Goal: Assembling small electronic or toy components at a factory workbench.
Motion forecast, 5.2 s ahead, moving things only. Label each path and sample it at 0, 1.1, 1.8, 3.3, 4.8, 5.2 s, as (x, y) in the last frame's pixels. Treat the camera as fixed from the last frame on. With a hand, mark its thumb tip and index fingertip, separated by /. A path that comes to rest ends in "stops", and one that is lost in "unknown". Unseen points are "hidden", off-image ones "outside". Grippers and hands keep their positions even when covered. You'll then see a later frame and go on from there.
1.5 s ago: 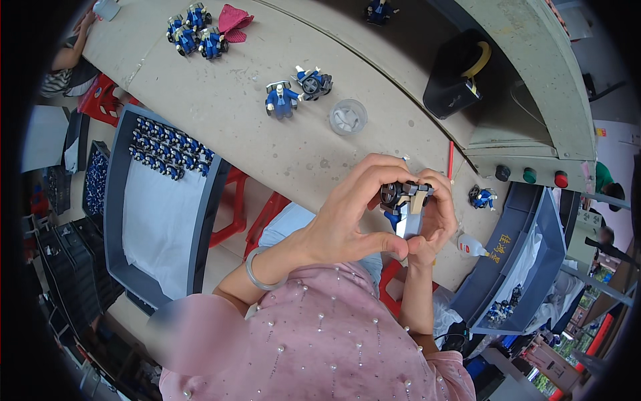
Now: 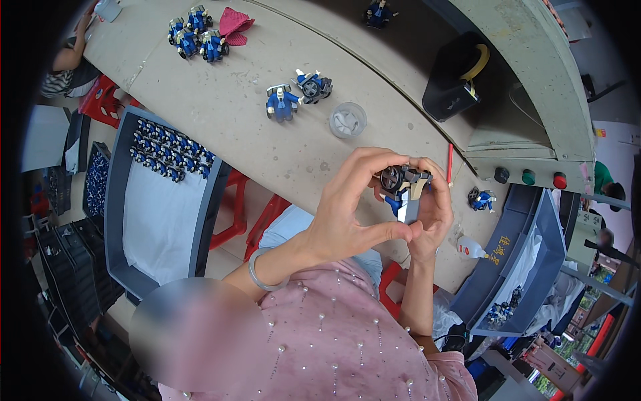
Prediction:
blue toy figure in wheelchair: (403, 188) (401, 177) (394, 188) (413, 232) stops
gray and tan toy backrest piece: (412, 202) hidden (406, 168) hidden hidden hidden
left hand: (414, 234)/(402, 159) (392, 212)/(390, 163) (382, 206)/(383, 165) (373, 247)/(378, 226) (409, 246)/(399, 225) (406, 244)/(399, 224)
right hand: (415, 234)/(422, 160) (379, 207)/(409, 153) (414, 182)/(402, 174) (412, 224)/(424, 222) (422, 235)/(428, 229) (426, 230)/(433, 222)

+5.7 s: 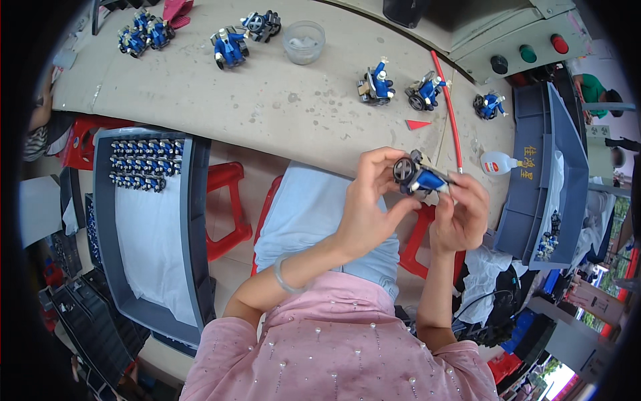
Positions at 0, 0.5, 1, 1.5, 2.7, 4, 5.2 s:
blue toy figure in wheelchair: (419, 176) (391, 199) (388, 192) (390, 188) (385, 185) (381, 187) (389, 179)
gray and tan toy backrest piece: (431, 168) (403, 197) (408, 184) (407, 180) (400, 180) (405, 185) (401, 172)
left hand: (417, 205)/(399, 152) (390, 206)/(393, 162) (399, 218)/(379, 158) (399, 213)/(370, 154) (390, 209)/(370, 153) (393, 214)/(346, 144) (389, 202)/(368, 142)
right hand: (437, 189)/(454, 187) (413, 212)/(425, 209) (421, 198)/(430, 183) (422, 193)/(424, 178) (413, 197)/(421, 183) (403, 192)/(402, 170) (415, 185)/(424, 166)

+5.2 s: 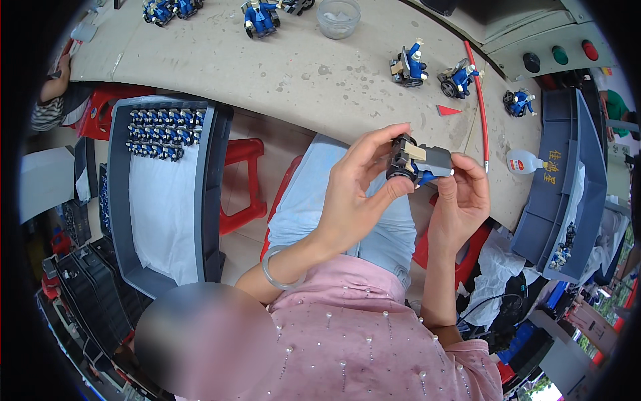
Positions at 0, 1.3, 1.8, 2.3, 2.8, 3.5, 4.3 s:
blue toy figure in wheelchair: (417, 163) (423, 164) (421, 168) (416, 169) (420, 176) (415, 171) (426, 121)
gray and tan toy backrest piece: (430, 157) (432, 159) (432, 155) (427, 155) (431, 160) (427, 156) (427, 106)
left hand: (415, 186)/(399, 123) (408, 170)/(408, 136) (404, 160)/(412, 143) (402, 160)/(412, 144) (402, 171)/(409, 151) (394, 158)/(399, 149) (410, 151)/(402, 84)
right hand: (443, 173)/(453, 154) (418, 180)/(433, 142) (428, 169)/(428, 145) (422, 170)/(427, 144) (433, 172)/(425, 148) (442, 161)/(435, 141) (427, 124)/(443, 109)

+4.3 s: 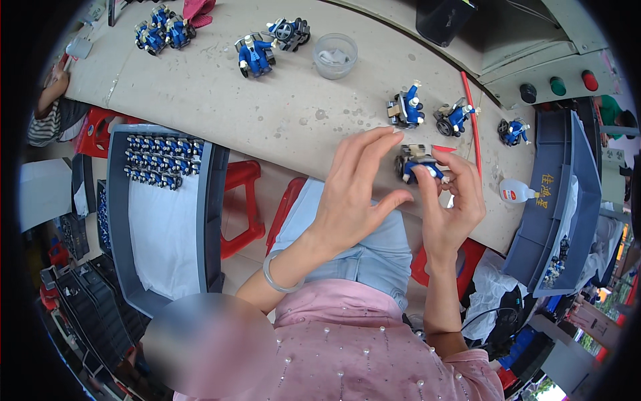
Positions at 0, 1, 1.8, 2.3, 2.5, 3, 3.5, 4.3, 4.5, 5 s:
blue toy figure in wheelchair: (421, 167) (445, 177) (445, 178) (441, 175) (450, 175) (416, 170) stops
gray and tan toy backrest piece: (422, 152) (454, 165) (451, 169) (447, 162) (457, 162) (421, 167) (417, 168) stops
left hand: (405, 196)/(398, 135) (429, 202)/(422, 144) (428, 190)/(432, 156) (424, 181)/(429, 159) (428, 183)/(434, 159) (408, 172)/(416, 147) (400, 168)/(411, 146) stops
right hand: (421, 171)/(437, 154) (451, 179)/(453, 154) (453, 185)/(460, 151) (453, 176)/(455, 151) (455, 179)/(463, 152) (411, 189)/(441, 160) (410, 187)/(437, 159) stops

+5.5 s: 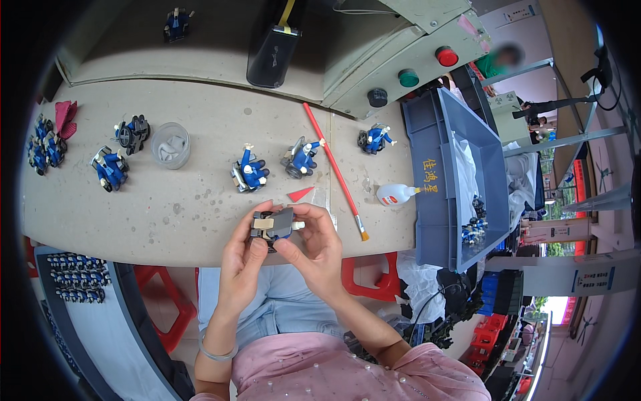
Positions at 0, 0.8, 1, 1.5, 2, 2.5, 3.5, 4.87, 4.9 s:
blue toy figure in wheelchair: (273, 227) (272, 225) (272, 229) (290, 221) (281, 232) (278, 232) (275, 231) (258, 235) (258, 235)
blue toy figure in wheelchair: (301, 158) (301, 158) (301, 158) (301, 158) (301, 158) (301, 158) (301, 158) (332, 186) (331, 186)
gray and tan toy backrest piece: (276, 223) (277, 221) (276, 225) (295, 217) (292, 229) (288, 226) (281, 223) (260, 223) (260, 224)
left hand: (262, 234)/(267, 203) (258, 231)/(266, 202) (259, 236)/(265, 207) (270, 230)/(272, 195) (271, 244)/(271, 204) (266, 241)/(271, 203) (271, 241)/(253, 194) (233, 241)/(250, 201) (233, 242)/(250, 201)
right hand: (277, 245)/(294, 207) (276, 243)/(293, 206) (277, 246)/(293, 211) (292, 242)/(304, 206) (294, 246)/(306, 206) (293, 240)/(299, 215) (287, 237)/(291, 212) (368, 159)/(337, 158) (363, 160)/(338, 161)

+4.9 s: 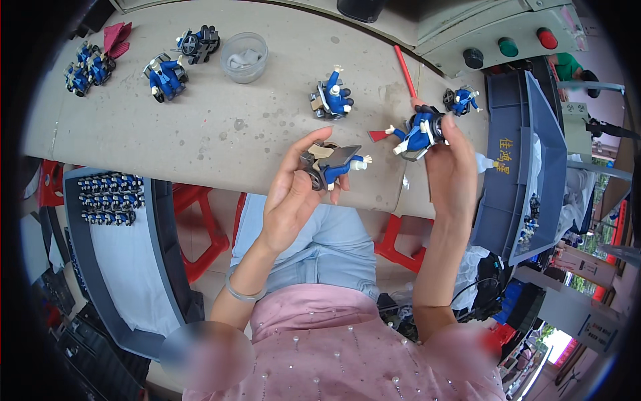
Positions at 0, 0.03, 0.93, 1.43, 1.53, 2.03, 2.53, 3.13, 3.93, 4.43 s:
blue toy figure in wheelchair: (330, 166) (330, 167) (330, 166) (330, 166) (331, 166) (330, 161) (343, 164) (344, 176) (336, 173) (340, 171)
blue toy figure in wheelchair: (421, 132) (420, 132) (431, 116) (430, 114) (429, 117) (425, 96) (390, 92) stops
gray and tan toy backrest piece: (335, 154) (335, 155) (335, 154) (336, 154) (336, 154) (335, 147) (351, 152) (355, 175) (411, 131) (389, 156)
right hand: (462, 115)/(428, 106) (456, 114)/(428, 110) (448, 126)/(416, 121) (446, 126)/(414, 117) (447, 125)/(414, 114) (435, 104)/(429, 87) (414, 116)/(435, 90) (356, 193)/(363, 160) (404, 161)/(416, 134) (384, 170)/(392, 150)

